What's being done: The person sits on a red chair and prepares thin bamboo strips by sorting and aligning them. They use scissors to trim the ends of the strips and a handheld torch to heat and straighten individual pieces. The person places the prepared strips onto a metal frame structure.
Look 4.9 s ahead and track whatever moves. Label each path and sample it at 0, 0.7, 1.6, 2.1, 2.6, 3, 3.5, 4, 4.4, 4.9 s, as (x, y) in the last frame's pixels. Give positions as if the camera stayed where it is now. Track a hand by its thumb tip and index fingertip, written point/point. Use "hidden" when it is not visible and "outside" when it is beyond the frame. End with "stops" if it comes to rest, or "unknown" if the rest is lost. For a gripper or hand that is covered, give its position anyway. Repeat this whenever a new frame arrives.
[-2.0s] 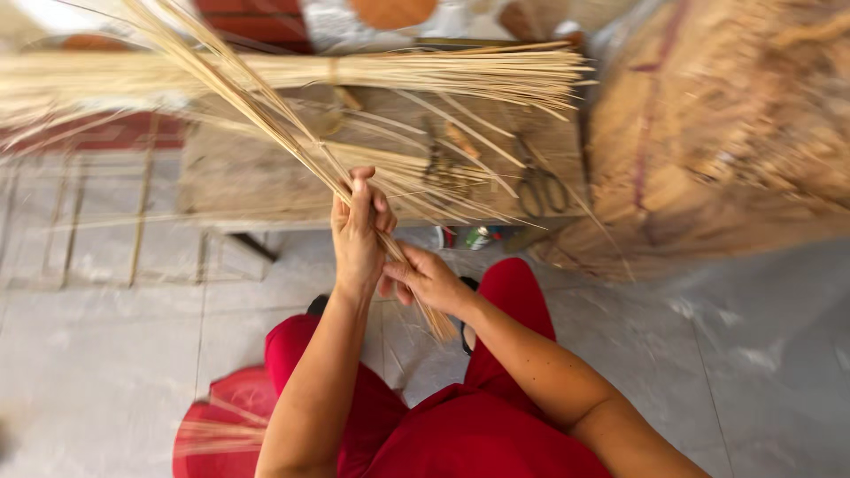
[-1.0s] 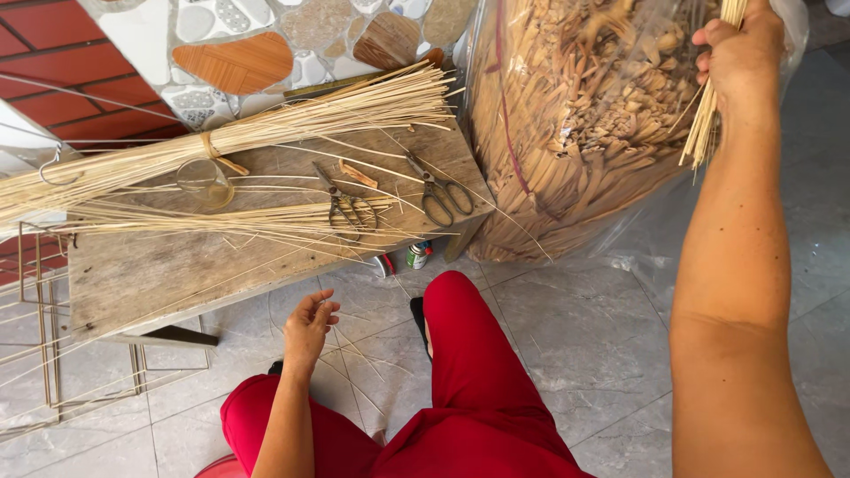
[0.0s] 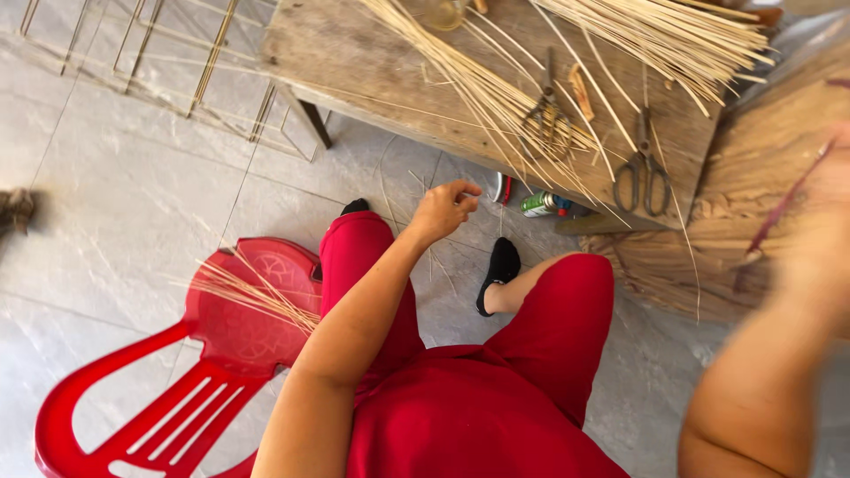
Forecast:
bunch of thin bamboo strips: (458, 73) (458, 73) (458, 73) (458, 73) (458, 73) (458, 73) (405, 54) (413, 49) (404, 63) (394, 60)
clear drinking glass: (445, 12) (445, 12) (445, 12) outside (534, 10) (521, 11) stops
left hand: (475, 200)/(477, 191) (498, 173)/(500, 165) (442, 123)/(439, 114) (444, 122)/(443, 115) (443, 125)/(440, 120) (435, 122)/(430, 112) (447, 122)/(437, 110) (450, 94)/(451, 93) (455, 88)/(462, 92) (438, 83)/(450, 86)
right hand: (730, 147)/(743, 122) (475, 119)/(488, 69) (452, 89)/(464, 70) (451, 0)/outside (526, 25)/(535, 15) (484, 65)/(507, 36) (464, 110)/(471, 95) (467, 106)/(473, 96) (468, 118)/(474, 104) (546, 108)/(559, 98)

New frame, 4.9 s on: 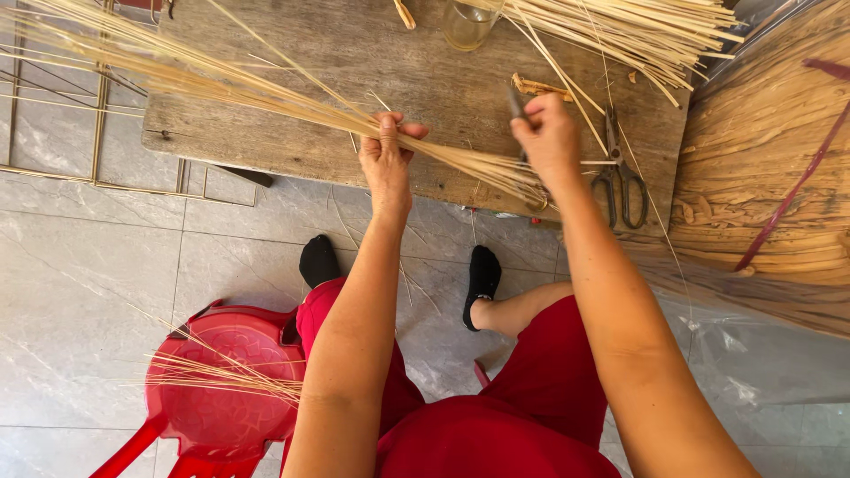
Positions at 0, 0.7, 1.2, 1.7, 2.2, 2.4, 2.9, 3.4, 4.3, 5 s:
bunch of thin bamboo strips: (325, 114) (303, 107) (297, 108) (231, 136) (332, 62) (344, 40) (355, 55) (500, 28) (269, 181) (211, 222)
scissors with yellowish handles: (529, 133) (628, 150) stops
left hand: (385, 113)/(399, 112) (376, 117)/(386, 110) (366, 120)/(375, 114) (248, 116)/(257, 90) outside (378, 7)/(402, 17) outside/(417, 8) (517, 20)/(509, 10) (217, 149)/(252, 123) (228, 193)/(248, 177)
right hand: (514, 114)/(528, 102) (473, 98)/(472, 81) (480, 64)/(468, 74) (559, 243)/(547, 246) (490, 292)/(492, 297) (479, 309)/(477, 301) (501, 245)/(497, 230) (487, 181)/(478, 166) (555, 257)/(542, 265) (527, 287)/(511, 295)

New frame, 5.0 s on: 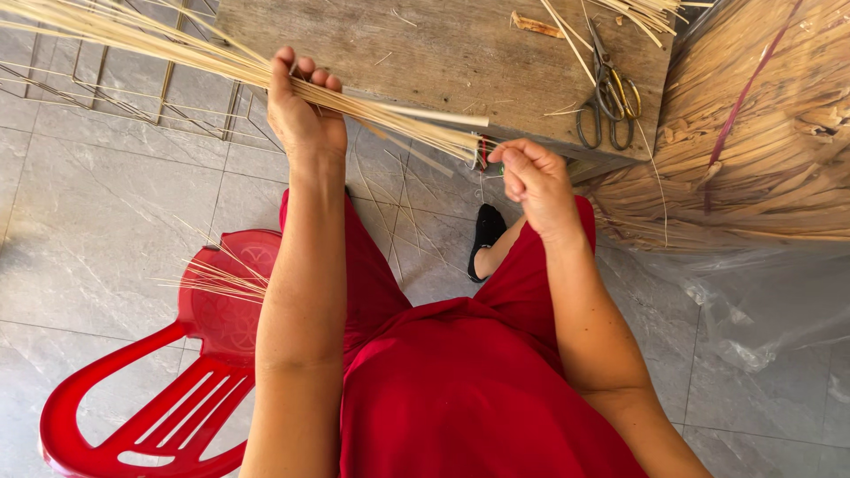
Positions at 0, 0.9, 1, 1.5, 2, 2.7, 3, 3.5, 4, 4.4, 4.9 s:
bunch of thin bamboo strips: (259, 74) (249, 140) (220, 139) (377, 73) (436, 98) (436, 117) (422, 114) (439, 115) (413, 117) (434, 118) (407, 126)
sheaf of long pale bamboo strips: hidden hidden hidden hidden hidden (504, 124) (727, 72) (478, 113) (662, 71) (499, 115) (647, 90)
left hand: (274, 52)/(290, 45) (251, 121)/(265, 113) (221, 117)/(232, 110) (394, 84)/(416, 97) (443, 140)/(469, 144) (448, 164)/(469, 167) (433, 165)/(451, 167) (448, 165)/(467, 180) (427, 166)/(441, 163) (444, 165)/(466, 174) (421, 172)/(436, 167)
right hand: (508, 151)/(495, 160) (737, 129)/(716, 135) (812, 137)/(787, 143) (679, 18)/(646, 44) outside (507, 114)/(497, 123) (759, 57)/(741, 57) (461, 124)/(457, 131) (669, 58)/(638, 73) (475, 127)/(468, 126) (653, 71)/(631, 75)

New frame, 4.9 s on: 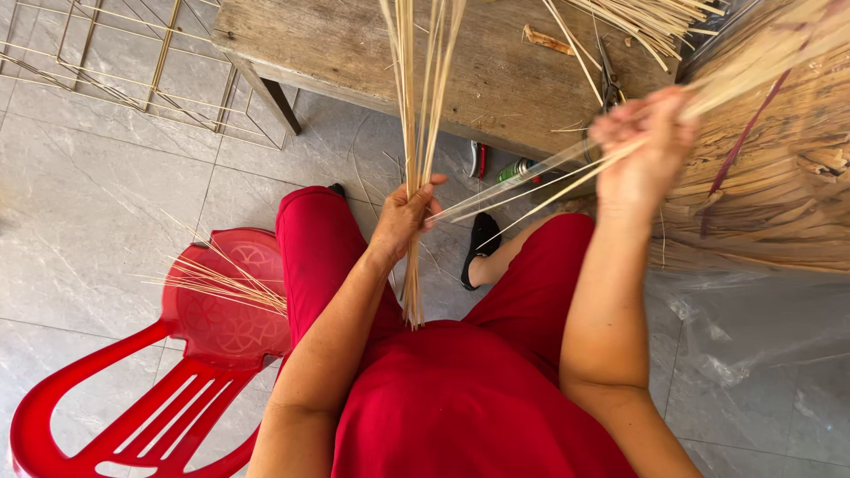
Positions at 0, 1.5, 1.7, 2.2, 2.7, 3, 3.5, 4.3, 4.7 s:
bunch of thin bamboo strips: (418, 133) (439, 138) (435, 137) (397, 122) (432, 132) (438, 137) (408, 130) (415, 137) (429, 131)
sheaf of long pale bamboo strips: (671, 117) (509, 133) (522, 125) (698, 120) (548, 121) (511, 125) (765, 134) (698, 118) (702, 127)
left hand: (430, 181)/(445, 176) (454, 187)/(456, 181) (450, 183)/(457, 178) (414, 170)/(422, 165) (452, 175)/(465, 174) (450, 182)/(470, 187) (417, 170)/(440, 178) (425, 179)/(438, 193) (427, 169)/(457, 184)
right hand: (678, 98)/(656, 100) (476, 147)/(477, 152) (490, 137)/(486, 144) (703, 99)/(686, 98) (518, 129)/(504, 121) (480, 134)/(473, 145) (768, 95)/(742, 101) (669, 102)/(657, 112) (683, 106)/(657, 119)

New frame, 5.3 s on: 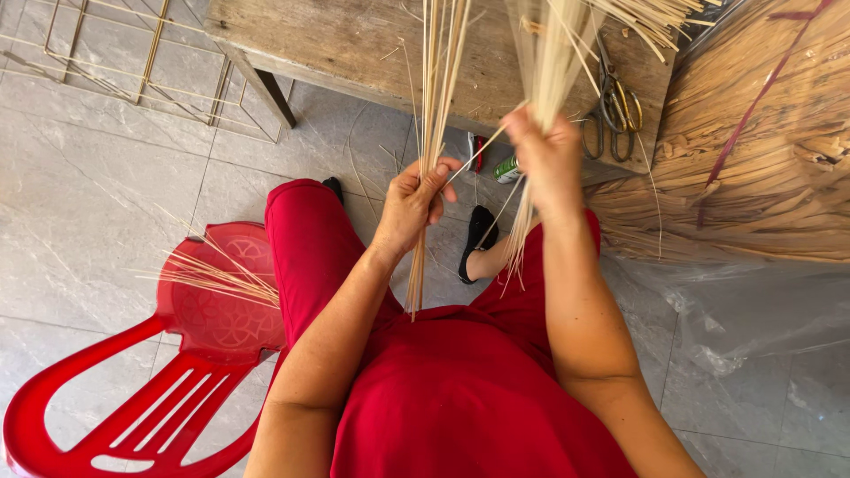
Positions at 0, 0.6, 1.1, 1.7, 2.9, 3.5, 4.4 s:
bunch of thin bamboo strips: (433, 126) (383, 121) (384, 119) (431, 125) (412, 114) (437, 132) (437, 124)
sheaf of long pale bamboo strips: (546, 106) (697, 99) (583, 103) (522, 103) (575, 101) (719, 82) (523, 102)
left hand: (442, 166)/(459, 166) (399, 153)/(408, 140) (401, 152)/(408, 134) (442, 165)/(454, 164) (435, 159)/(441, 143) (443, 181)/(453, 177) (452, 168)/(477, 177)
right hand: (513, 117)/(515, 124) (664, 81)/(661, 93) (544, 108)/(548, 107) (486, 113)/(489, 123) (533, 101)/(522, 97) (721, 51)/(693, 69) (488, 115)/(489, 121)

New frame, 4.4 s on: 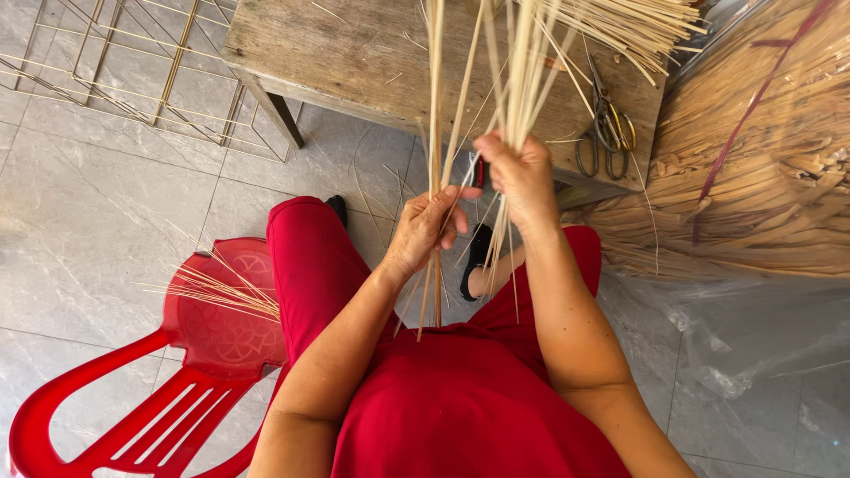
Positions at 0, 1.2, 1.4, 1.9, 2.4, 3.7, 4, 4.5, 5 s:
bunch of thin bamboo strips: (437, 146) (419, 142) (363, 145) (424, 142) (374, 146) (409, 163) (330, 170) (364, 155) (448, 152)
sheaf of long pale bamboo strips: (518, 126) (608, 113) (721, 122) (582, 128) (627, 127) (618, 155) (613, 156) (572, 155) (493, 150)
left hand: (451, 188)/(476, 196) (428, 184)/(449, 199) (384, 175)/(407, 182) (452, 184)/(463, 177) (419, 184)/(424, 182) (417, 208)/(416, 203) (376, 200)/(363, 200) (381, 179)/(380, 176) (442, 192)/(447, 198)
right hand: (485, 137)/(485, 144) (572, 119)/(570, 126) (710, 94)/(694, 106) (532, 136)/(528, 139) (587, 118)/(571, 123) (581, 156)/(566, 156) (573, 157)/(559, 159) (532, 163)/(519, 165) (457, 180)/(455, 181)

